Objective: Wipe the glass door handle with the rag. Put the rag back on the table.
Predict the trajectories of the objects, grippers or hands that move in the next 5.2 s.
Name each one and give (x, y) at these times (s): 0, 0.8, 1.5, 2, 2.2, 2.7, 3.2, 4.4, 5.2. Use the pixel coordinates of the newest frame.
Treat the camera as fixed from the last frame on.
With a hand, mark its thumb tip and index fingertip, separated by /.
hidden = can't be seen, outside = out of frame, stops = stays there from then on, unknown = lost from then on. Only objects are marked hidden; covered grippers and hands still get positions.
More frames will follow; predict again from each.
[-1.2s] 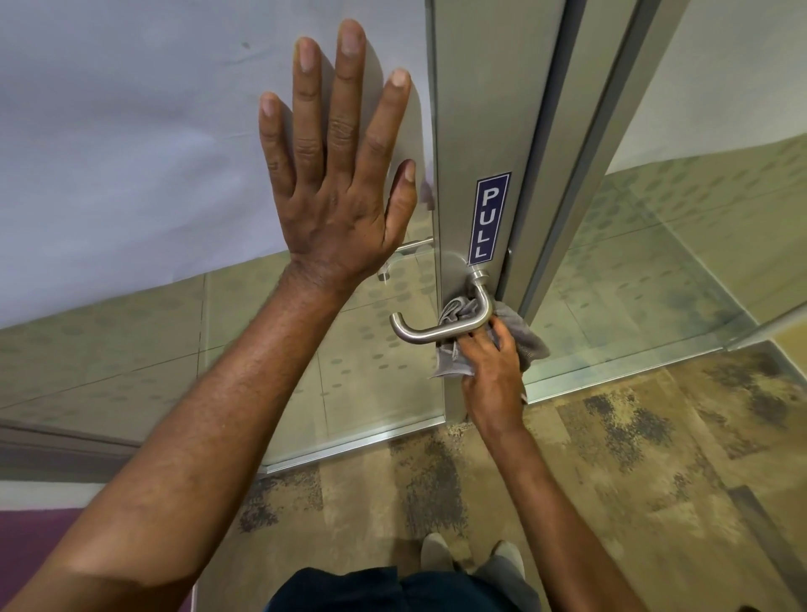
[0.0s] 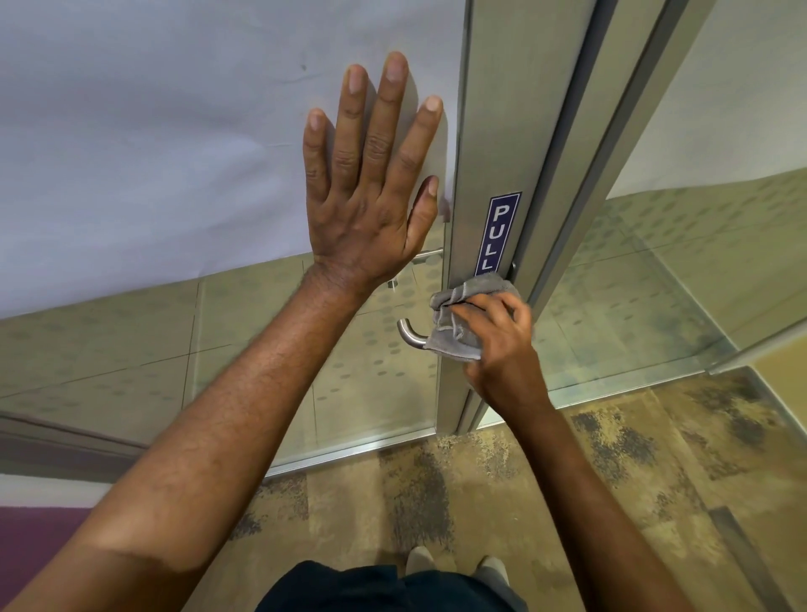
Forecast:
gray cleaning rag: (467, 315) (443, 332) (466, 326) (472, 358) (479, 331) (458, 346) (614, 546) outside outside
left hand: (420, 167)/(410, 94) (422, 169)/(410, 93) (419, 170)/(412, 94) (422, 173)/(414, 95) (424, 176)/(416, 95) (421, 173)/(415, 93) (508, 343)/(504, 304) outside unknown
right hand: (467, 341)/(463, 307) (426, 368)/(448, 317) (479, 340)/(466, 307) (487, 318)/(486, 303) (488, 333)/(478, 304) (463, 378)/(460, 329) (655, 533)/(612, 503) outside outside

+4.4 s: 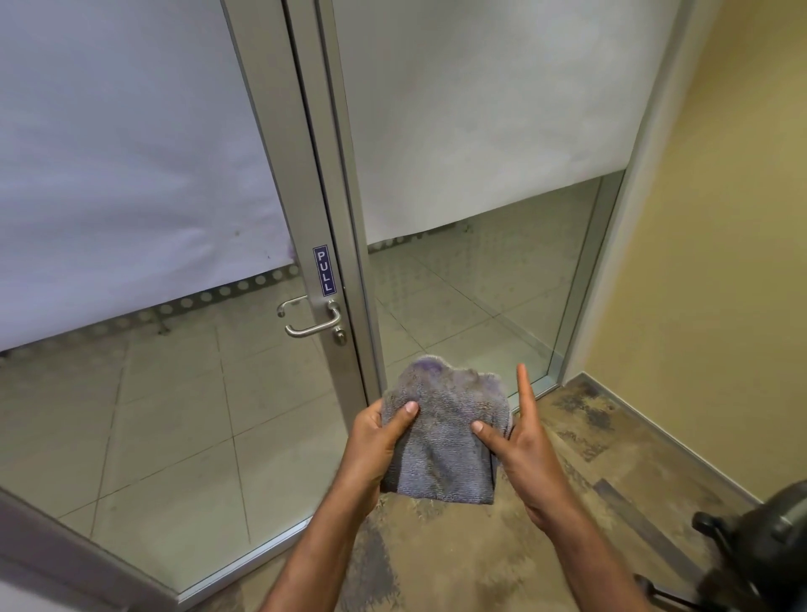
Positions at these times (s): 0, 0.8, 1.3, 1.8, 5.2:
gray cleaning rag: (444, 429) (469, 480) (636, 592) outside outside
left hand: (417, 404)/(417, 396) (442, 408)/(430, 444) (611, 564)/(596, 546) outside outside
right hand: (470, 427)/(509, 365) (497, 469)/(503, 466) outside/(710, 599) outside outside

